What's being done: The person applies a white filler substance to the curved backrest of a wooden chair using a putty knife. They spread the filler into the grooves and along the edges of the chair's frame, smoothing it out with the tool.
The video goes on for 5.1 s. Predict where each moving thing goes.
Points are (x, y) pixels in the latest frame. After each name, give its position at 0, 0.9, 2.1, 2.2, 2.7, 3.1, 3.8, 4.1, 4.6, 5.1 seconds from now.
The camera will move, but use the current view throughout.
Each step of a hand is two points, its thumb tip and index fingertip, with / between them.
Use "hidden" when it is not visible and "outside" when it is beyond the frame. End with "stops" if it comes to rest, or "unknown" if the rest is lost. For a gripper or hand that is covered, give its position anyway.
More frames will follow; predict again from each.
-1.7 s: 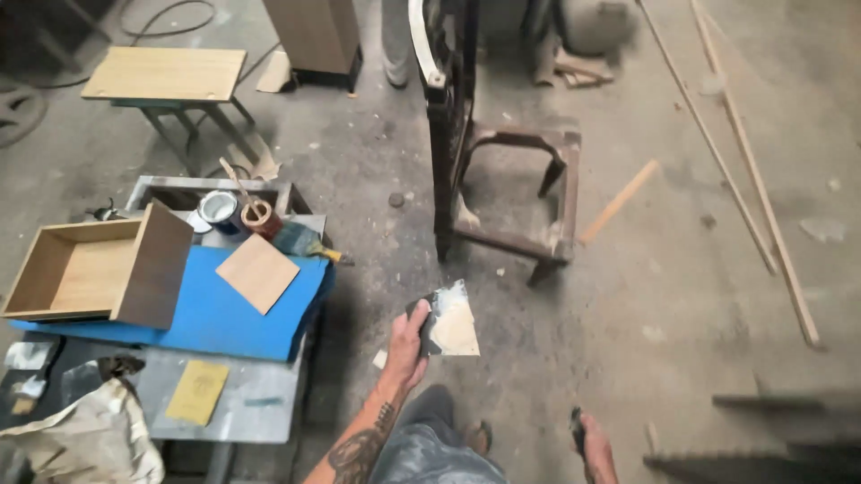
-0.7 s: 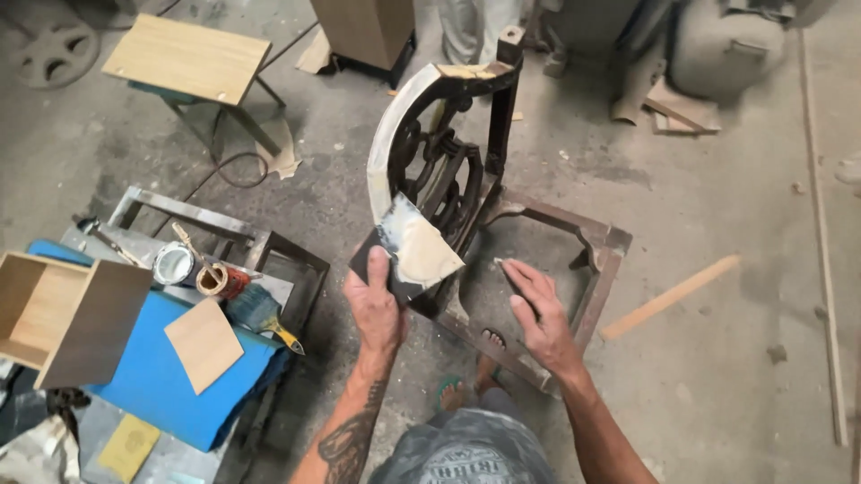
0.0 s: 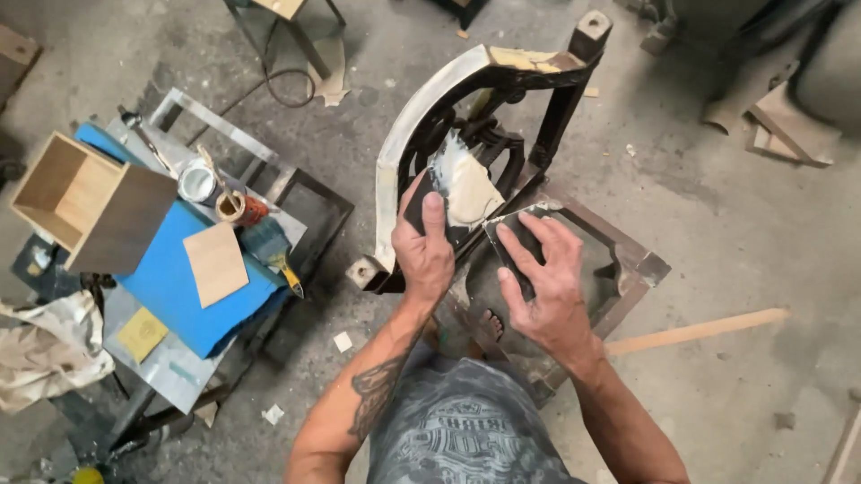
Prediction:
wide scraper loaded with cream filler: (455, 191) (411, 161) (386, 189) (384, 189) (392, 186) (394, 187) (391, 197) (387, 200) (393, 198) (398, 188)
smeared black-handled putty scraper: (522, 242) (529, 146) (506, 101) (508, 100) (501, 105) (520, 110) (544, 129) (528, 121) (506, 121) (530, 185)
left hand: (432, 197)/(432, 170) (378, 161)/(385, 148) (354, 192)/(358, 175) (352, 193)/(356, 175) (362, 186)/(368, 172) (362, 184)/(368, 173) (357, 192)/(361, 178) (353, 196)/(357, 182) (362, 194)/(366, 179) (369, 181)/(374, 187)
right hand: (502, 267)/(498, 229) (524, 165)/(525, 133) (487, 112)/(502, 77) (486, 110)/(500, 75) (486, 116)/(497, 79) (509, 110)/(524, 78) (557, 123)/(555, 116) (535, 121)/(534, 121) (509, 126)/(513, 108) (519, 190)/(512, 180)

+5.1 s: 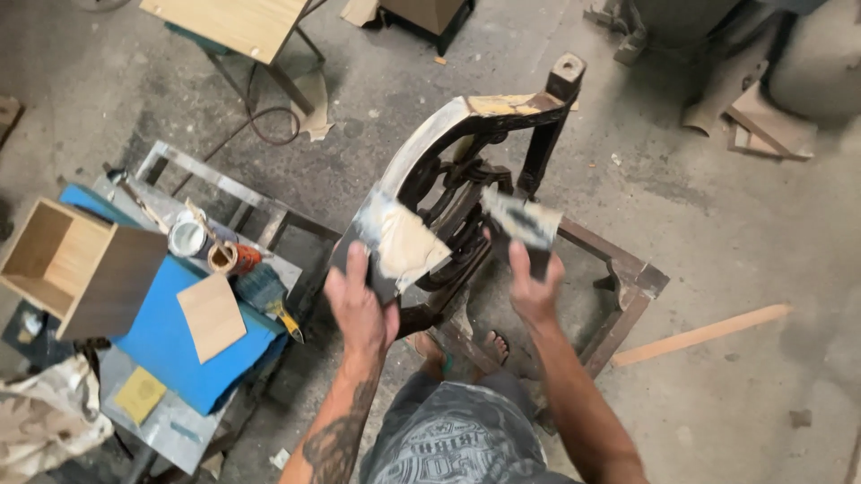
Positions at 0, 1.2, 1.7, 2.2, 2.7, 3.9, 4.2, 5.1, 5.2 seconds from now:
wide scraper loaded with cream filler: (390, 247) (436, 266) (401, 264) (394, 270) (347, 287) (372, 403) outside outside outside
smeared black-handled putty scraper: (521, 230) (500, 159) (484, 146) (481, 148) (502, 201) (561, 449) (589, 460) outside outside
dark wooden chair frame with carved backrest: (491, 245) (491, 245) (491, 245) (491, 245) (491, 245) (474, 297) (484, 346) outside outside
left hand: (360, 244)/(366, 248) (416, 250)/(418, 244) (381, 249)/(385, 244) (374, 251)/(378, 250) (310, 274)/(316, 274) (339, 386)/(347, 343) outside/(385, 474) outside outside
right hand: (510, 236)/(502, 226) (492, 171)/(501, 140) (462, 155)/(477, 124) (456, 155)/(472, 124) (495, 209)/(503, 185) (572, 445)/(566, 439) (596, 449)/(594, 444) outside outside

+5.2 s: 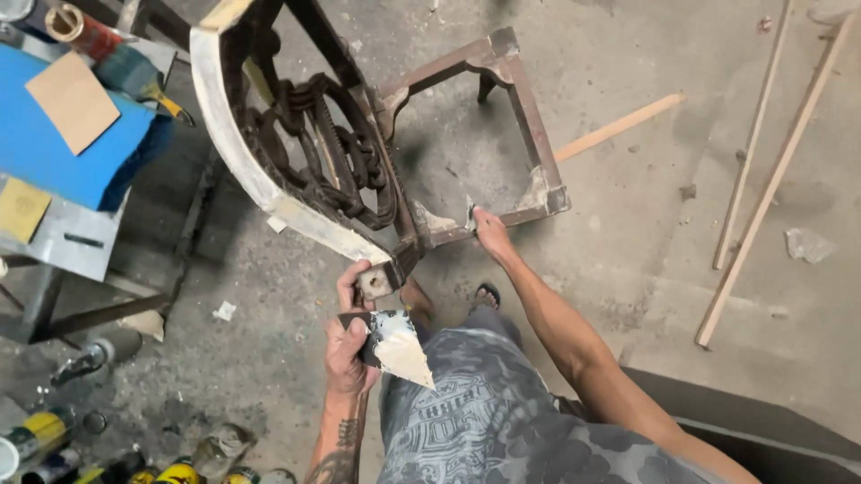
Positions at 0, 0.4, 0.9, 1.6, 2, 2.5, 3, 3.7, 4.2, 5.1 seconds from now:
wide scraper loaded with cream filler: (393, 346) (454, 435) outside outside outside outside (312, 470) (240, 303) (172, 323) (186, 324)
smeared black-handled putty scraper: (472, 215) (462, 253) (430, 277) (528, 268) (563, 323) (543, 387) (543, 343) (479, 288) (444, 327) (396, 231)
dark wooden chair frame with carved backrest: (382, 155) (407, 231) (392, 280) (414, 329) (414, 329) (414, 329) (414, 329) (384, 293) (345, 301) (386, 273)
left hand: (362, 324)/(387, 327) (424, 416)/(446, 415) (438, 465)/(459, 459) (245, 469)/(266, 480) (284, 476)/outside (252, 462)/(273, 481) (247, 457)/(282, 426) (185, 330)/(230, 283) (124, 328)/(190, 295) (134, 359)/(158, 325)
right hand: (473, 207)/(476, 211) (466, 249)/(465, 250) (438, 274)/(437, 272) (546, 260)/(548, 249) (573, 318)/(567, 317) (555, 378)/(547, 377) (550, 348)/(538, 354) (489, 292)/(459, 296) (445, 337)/(428, 345) (398, 239)/(375, 209)

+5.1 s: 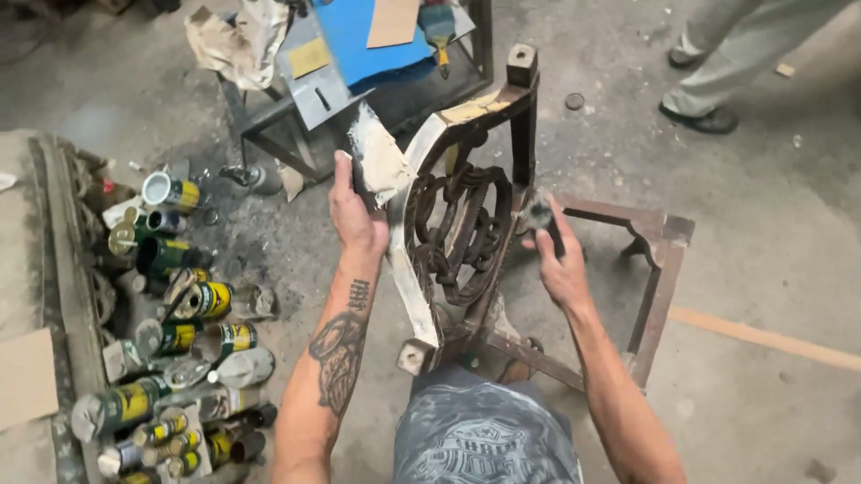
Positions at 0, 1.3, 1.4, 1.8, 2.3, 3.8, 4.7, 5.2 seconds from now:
wide scraper loaded with cream filler: (375, 159) (392, 165) (393, 168) (399, 225) (393, 225) (354, 267) (243, 238) (258, 229)
smeared black-handled putty scraper: (545, 223) (477, 147) (482, 147) (512, 196) (545, 249) (441, 341) (388, 337) (395, 361)
dark wooden chair frame with carved backrest: (511, 249) (511, 249) (511, 249) (511, 249) (511, 249) (455, 293) (393, 299) (376, 288)
left hand: (339, 149)/(360, 147) (350, 151)/(373, 154) (353, 153)/(376, 158) (365, 201)/(376, 222) (353, 194)/(349, 210) (312, 252)/(341, 267) (224, 238)/(258, 217) (244, 214)/(267, 243)
right hand: (541, 230)/(545, 195) (472, 155)/(471, 129) (473, 153)/(473, 127) (500, 205)/(500, 183) (537, 247)/(533, 227) (454, 343)/(441, 337) (391, 353)/(383, 339) (399, 372)/(378, 354)

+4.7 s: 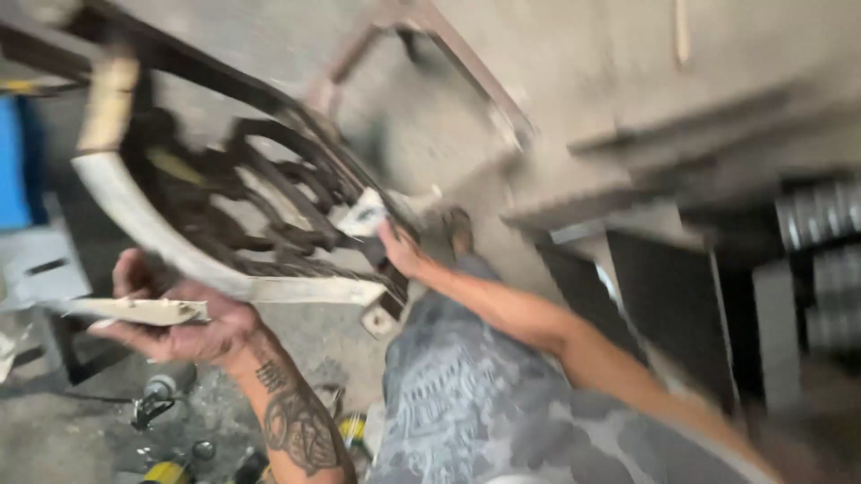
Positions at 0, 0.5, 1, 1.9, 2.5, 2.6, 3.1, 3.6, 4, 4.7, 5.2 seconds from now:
wide scraper loaded with cream filler: (141, 311) (144, 298) outside outside outside outside outside outside outside outside outside
smeared black-handled putty scraper: (366, 223) (389, 216) (320, 245) (272, 268) (269, 297) (272, 297) (178, 331) (137, 365) (168, 332) (56, 316) outside
dark wooden chair frame with carved backrest: (303, 168) (293, 179) (234, 194) (211, 209) (219, 244) (225, 242) (184, 260) (185, 279) (182, 286) stops
left hand: (127, 330)/(114, 284) (113, 311)/(170, 293) outside outside outside outside outside outside outside outside outside
right hand: (382, 220)/(369, 234) (401, 212)/(379, 235) (328, 243)/(322, 253) (266, 276)/(289, 277) (257, 323)/(275, 306) (261, 309)/(279, 302) (165, 338)/(160, 324) (95, 377)/(124, 356) (169, 349)/(157, 339) (52, 330)/(32, 266) (21, 383)/outside

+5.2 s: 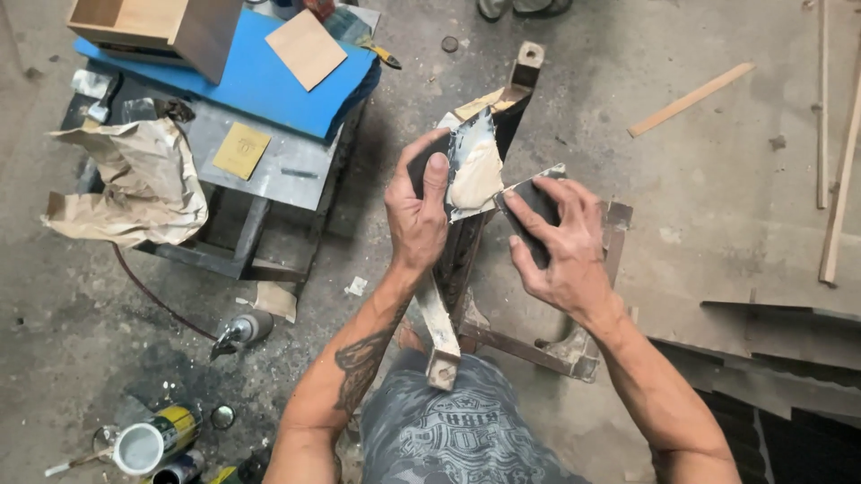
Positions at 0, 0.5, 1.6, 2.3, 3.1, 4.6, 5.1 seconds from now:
wide scraper loaded with cream filler: (460, 167) (420, 127) (412, 123) (422, 130) (417, 117) stops
smeared black-handled putty scraper: (534, 211) (525, 181) (493, 144) (512, 135) (481, 144) (505, 160) (495, 161)
left hand: (438, 156)/(444, 130) (381, 126)/(389, 109) (361, 121)/(372, 120) (374, 130)/(385, 128) (376, 103)/(388, 100) (369, 115)/(378, 105) (371, 115)/(380, 106)
right hand: (513, 240)/(507, 201) (511, 191)/(515, 154) (472, 154)/(481, 120) (495, 146)/(499, 113) (467, 153)/(476, 118) (504, 163)/(489, 149) (493, 174)/(488, 158)

